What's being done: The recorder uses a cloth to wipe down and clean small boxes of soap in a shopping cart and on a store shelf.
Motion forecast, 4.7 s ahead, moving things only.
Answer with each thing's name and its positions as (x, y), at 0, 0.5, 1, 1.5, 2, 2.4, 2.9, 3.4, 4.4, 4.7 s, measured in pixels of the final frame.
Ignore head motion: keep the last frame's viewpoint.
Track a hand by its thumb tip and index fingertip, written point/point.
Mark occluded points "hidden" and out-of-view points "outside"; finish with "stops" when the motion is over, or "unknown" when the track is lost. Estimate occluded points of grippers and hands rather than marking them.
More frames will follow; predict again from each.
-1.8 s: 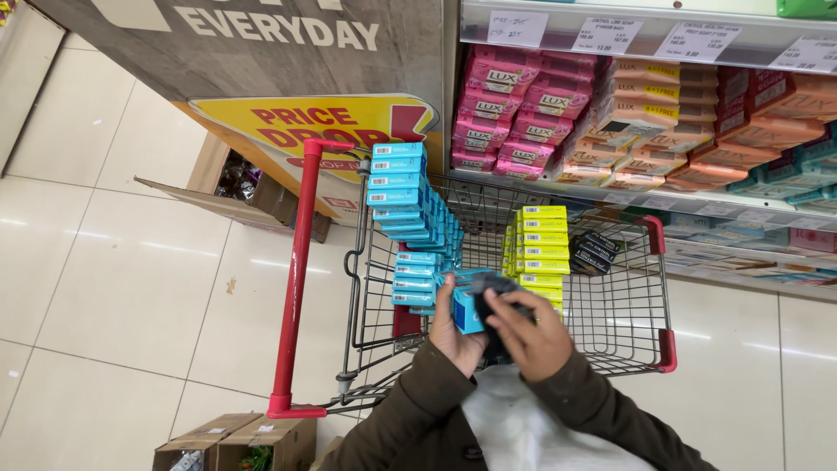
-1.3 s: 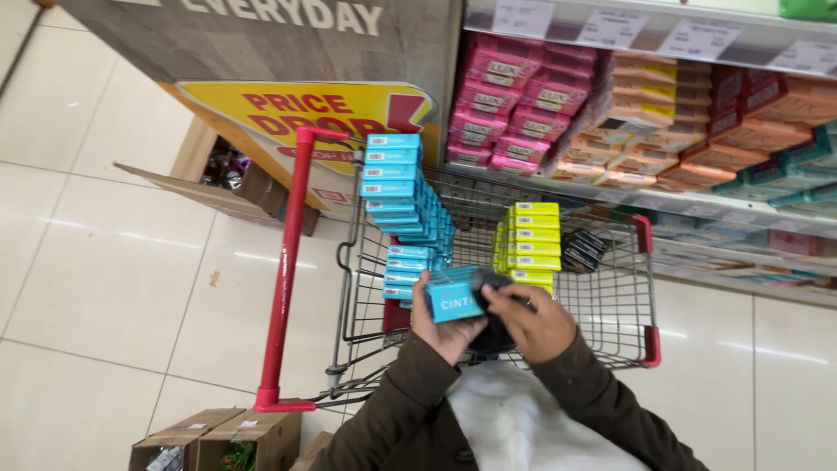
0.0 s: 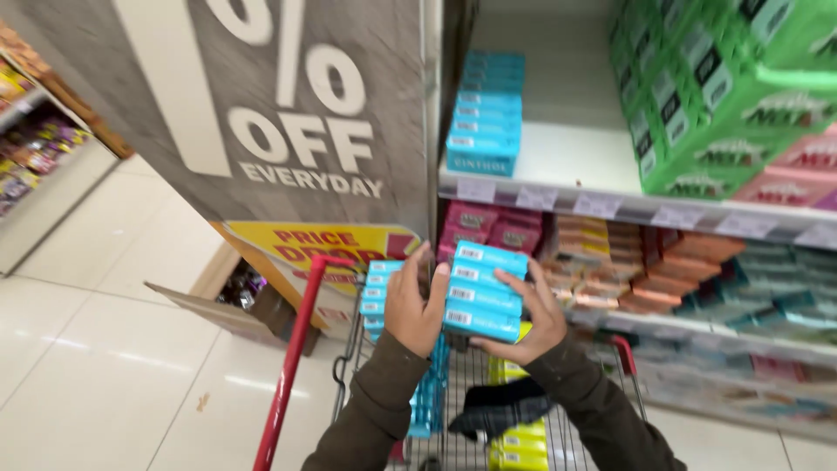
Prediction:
blue Cinthol soap multipack: (485, 292) (476, 240) (493, 196) (499, 166) (506, 153) (508, 153) (507, 148) (471, 155) (471, 155) hidden
blue Cinthol soap multipack: (382, 288) (382, 288) (382, 288) (382, 288) (382, 288) (382, 288) (382, 288) (382, 288) (423, 336) (459, 422)
left hand: (444, 271)/(427, 248) (526, 142)/(493, 88) (526, 110)/(498, 87) (525, 93)/(498, 67) (529, 83)/(504, 55) (528, 87)/(505, 47) (525, 73)/(506, 52) (442, 263)/(443, 244) (396, 337)/(392, 331) (448, 407)/(448, 399)
right hand: (478, 343)/(500, 272) (466, 262)/(494, 193) (474, 223)/(502, 154) (480, 196)/(506, 128) (484, 184)/(509, 117) (485, 186)/(511, 120) (487, 176)/(517, 115) (472, 265)/(472, 253) (449, 337)/(443, 340) (504, 405)/(490, 433)

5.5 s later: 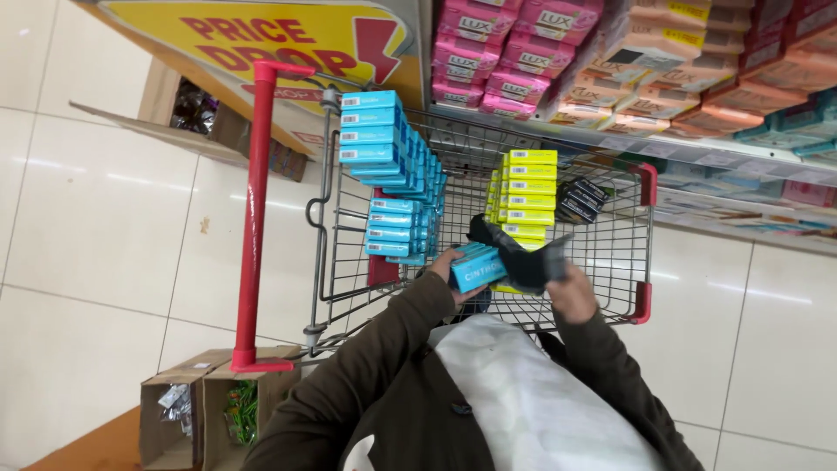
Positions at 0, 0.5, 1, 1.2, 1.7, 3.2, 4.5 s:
blue Cinthol soap multipack: (477, 267) (460, 243) (476, 251) (462, 250) (473, 232) (494, 288) (479, 243)
dark plaid cloth: (526, 259) (488, 237) (528, 218) (511, 244) (515, 262) (530, 247) (480, 271)
left hand: (461, 253)/(470, 254) (458, 232)/(472, 230) (462, 256)/(480, 231) (450, 234)/(458, 211) (451, 211)/(482, 220) (498, 334)/(502, 251) (449, 240)/(486, 242)
right hand: (548, 286)/(540, 269) (477, 260)/(477, 229) (519, 248)/(500, 222) (505, 276)/(487, 245) (510, 272)/(501, 241) (528, 266)/(519, 254) (473, 297)/(460, 275)

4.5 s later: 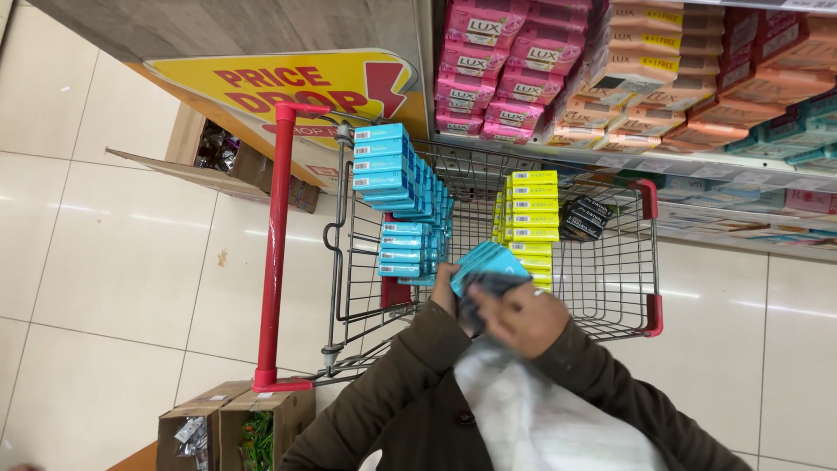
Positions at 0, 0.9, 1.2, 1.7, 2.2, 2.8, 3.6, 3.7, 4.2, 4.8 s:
blue Cinthol soap multipack: (488, 268) (481, 273) (494, 297) (517, 258) (507, 260) (517, 61) outside outside outside outside
dark plaid cloth: (489, 293) (496, 288) (530, 237) (548, 201) (561, 222) stops
left hand: (459, 265)/(494, 267) (456, 249)/(496, 250) (476, 267)/(514, 271) (494, 231)/(534, 240) (479, 241)/(511, 247) (452, 79)/(435, 0) outside outside outside outside
right hand: (484, 320)/(471, 298) (508, 309)/(492, 284) (539, 255)/(535, 236) (553, 228)/(564, 197) (521, 276)/(524, 239) (497, 159)/(545, 45) (513, 25)/outside (509, 25)/outside outside outside

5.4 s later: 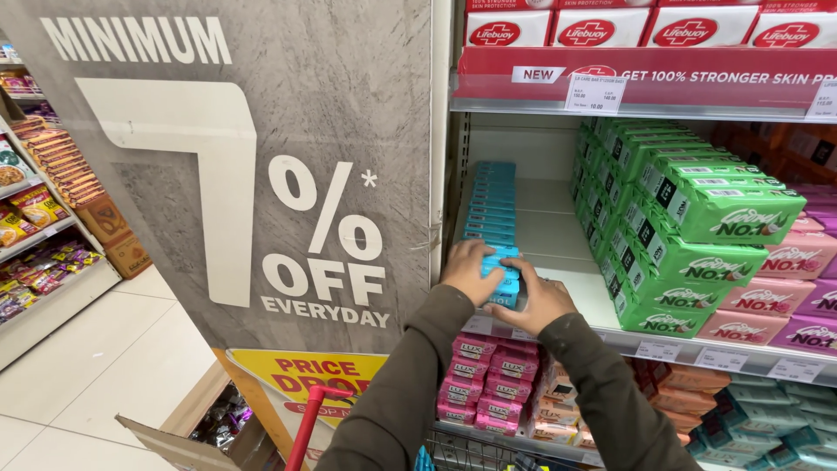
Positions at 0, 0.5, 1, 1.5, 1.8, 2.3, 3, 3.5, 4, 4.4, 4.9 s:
blue Cinthol soap multipack: (501, 275) (487, 280) (489, 280) (491, 282) (492, 281) (487, 277) (452, 309) (452, 309) (452, 309) hidden hidden
blue Cinthol soap multipack: (385, 431) (385, 431) (385, 431) (385, 431) (385, 431) (385, 431) (385, 431) (393, 450) outside outside outside
left hand: (498, 270)/(489, 248) (482, 264)/(480, 241) (483, 263)/(475, 240) (484, 272)/(480, 243) (484, 274)/(461, 246) (479, 265)/(458, 244) (398, 436)/(384, 414) outside/(370, 466) outside outside outside
right hand: (489, 309)/(507, 261) (488, 303)/(517, 255) (491, 297)/(523, 255) (492, 300)/(524, 256) (493, 305)/(522, 257) (488, 299)/(528, 252) (433, 436)/(443, 402) outside outside outside outside

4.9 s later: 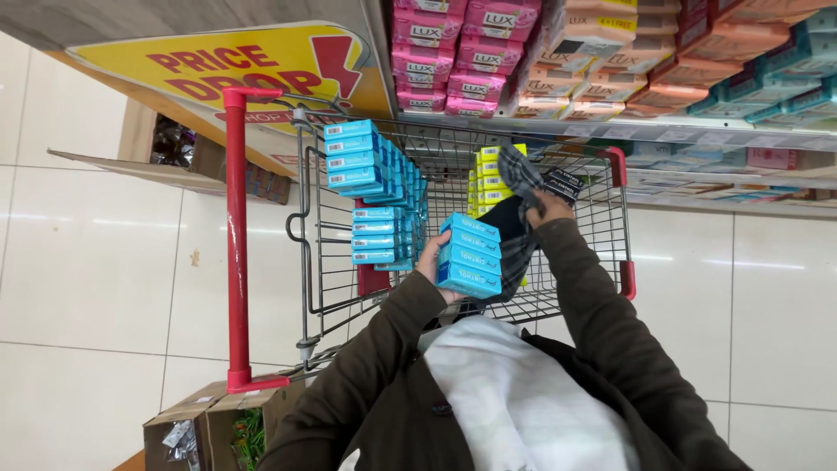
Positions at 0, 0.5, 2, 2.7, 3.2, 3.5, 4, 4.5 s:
blue Cinthol soap multipack: (469, 256) (461, 224) (454, 228) (453, 225) (447, 265) (449, 283) (467, 293) (441, 242)
dark plaid cloth: (519, 209) (450, 265) (457, 257) (442, 260) (466, 214) (453, 218) (476, 221) (485, 241)
left hand: (445, 231)/(479, 239) (448, 226)/(477, 225) (430, 236)/(462, 227) (420, 230)/(459, 214) (427, 255)/(449, 241) (440, 265)/(463, 245) (449, 270)/(476, 262) (412, 217)/(433, 210)
right hand: (532, 210)/(537, 185) (459, 279)/(442, 247) (488, 279)/(472, 235) (445, 321)/(453, 251) (483, 234)/(484, 189) (459, 261)/(456, 219) (497, 248)/(482, 235) (499, 259)/(478, 231)

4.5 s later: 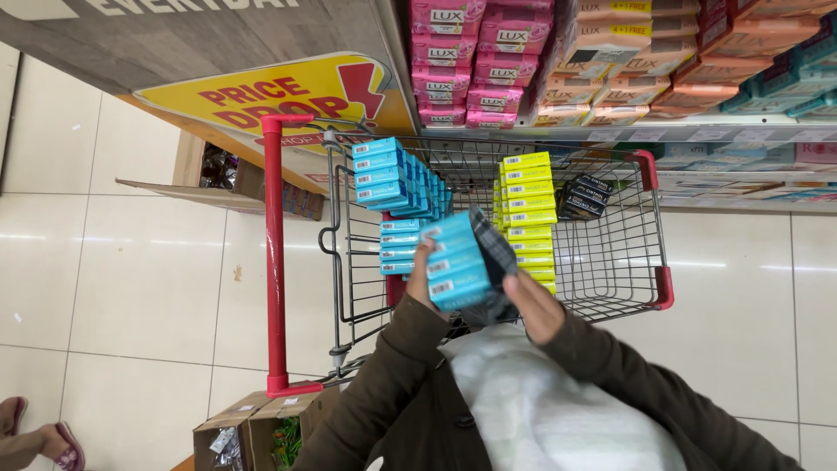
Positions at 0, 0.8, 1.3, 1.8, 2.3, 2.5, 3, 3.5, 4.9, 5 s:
blue Cinthol soap multipack: (456, 262) (472, 255) (486, 254) (476, 244) (475, 290) (490, 288) (490, 260) (515, 275) outside outside
dark plaid cloth: (494, 262) (462, 266) (491, 270) (449, 290) (491, 256) (518, 250) (533, 262) (512, 314) hidden hidden
left hand: (426, 238)/(448, 230) (454, 254)/(477, 249) (457, 253)/(484, 240) (437, 251)/(476, 242) (448, 266)/(495, 259) (463, 269)/(508, 273) (458, 241)/(509, 243) (519, 243)/(527, 272) outside outside
right hand: (513, 278)/(493, 250) (472, 304)/(460, 270) (518, 294)/(497, 246) (477, 302)/(471, 254) (499, 255)/(484, 225) (529, 236)/(502, 239) (537, 243)/(537, 233) (513, 273)/(523, 234) outside outside

